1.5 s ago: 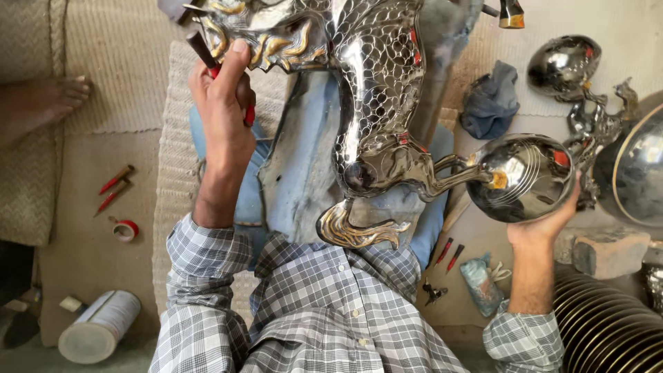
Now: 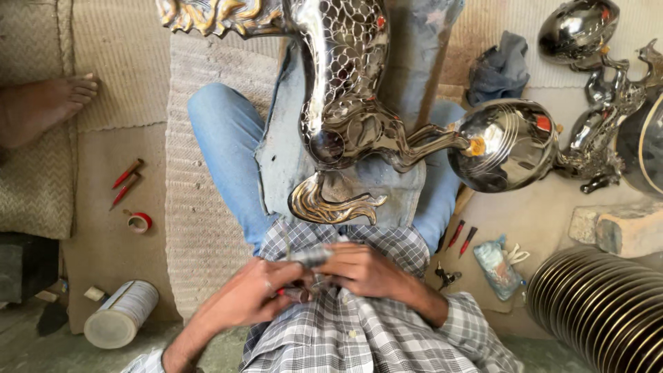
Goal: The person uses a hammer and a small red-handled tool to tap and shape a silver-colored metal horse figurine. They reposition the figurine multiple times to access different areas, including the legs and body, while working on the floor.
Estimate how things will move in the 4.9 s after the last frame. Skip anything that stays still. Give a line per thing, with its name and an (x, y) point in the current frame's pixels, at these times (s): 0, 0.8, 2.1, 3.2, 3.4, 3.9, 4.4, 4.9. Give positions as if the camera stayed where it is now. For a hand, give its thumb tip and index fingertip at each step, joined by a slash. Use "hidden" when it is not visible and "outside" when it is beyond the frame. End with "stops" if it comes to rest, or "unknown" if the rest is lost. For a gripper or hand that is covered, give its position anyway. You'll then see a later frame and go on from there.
red engraving tool with dark handle: (290, 293) (271, 232) (261, 77) (336, 209) (355, 244) (407, 177) (396, 175) (383, 177)
thin brown cord: (288, 243) (427, 174) (369, 58) (350, 112) stops
left hand: (289, 289)/(297, 276) (285, 240)/(285, 231) (268, 73)/(261, 67) (271, 172)/(271, 148) (338, 233)/(346, 208) (313, 192)/(300, 177) (342, 220)/(336, 196) (345, 228)/(336, 199)
right hand: (328, 282)/(323, 267) (560, 129)/(557, 118) (477, 75)/(482, 74) (488, 243)/(482, 228) (348, 277)/(353, 228) (383, 177)/(413, 155) (363, 166)/(366, 163) (350, 160)/(353, 158)

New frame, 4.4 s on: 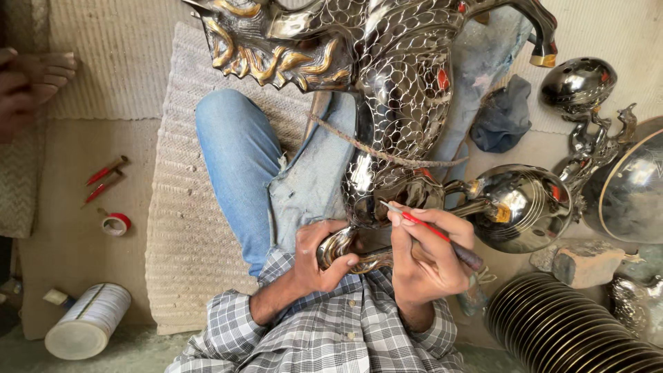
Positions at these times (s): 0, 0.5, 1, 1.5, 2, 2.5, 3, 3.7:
large silver metal horse figurine: (404, 109) (404, 111) (403, 110) (399, 108) (400, 111) (402, 114) (406, 125) (408, 125)
red engraving tool with dark handle: (435, 234) (425, 237) (415, 241) (446, 227) (451, 229) (460, 228) (466, 218) (456, 192)
right hand: (398, 216)/(407, 218) (388, 210)/(397, 213) (379, 216)/(385, 221) (409, 212)/(422, 217) (410, 214)/(422, 222) (416, 215)/(429, 223) (416, 212)/(428, 216) (414, 217)/(418, 211)

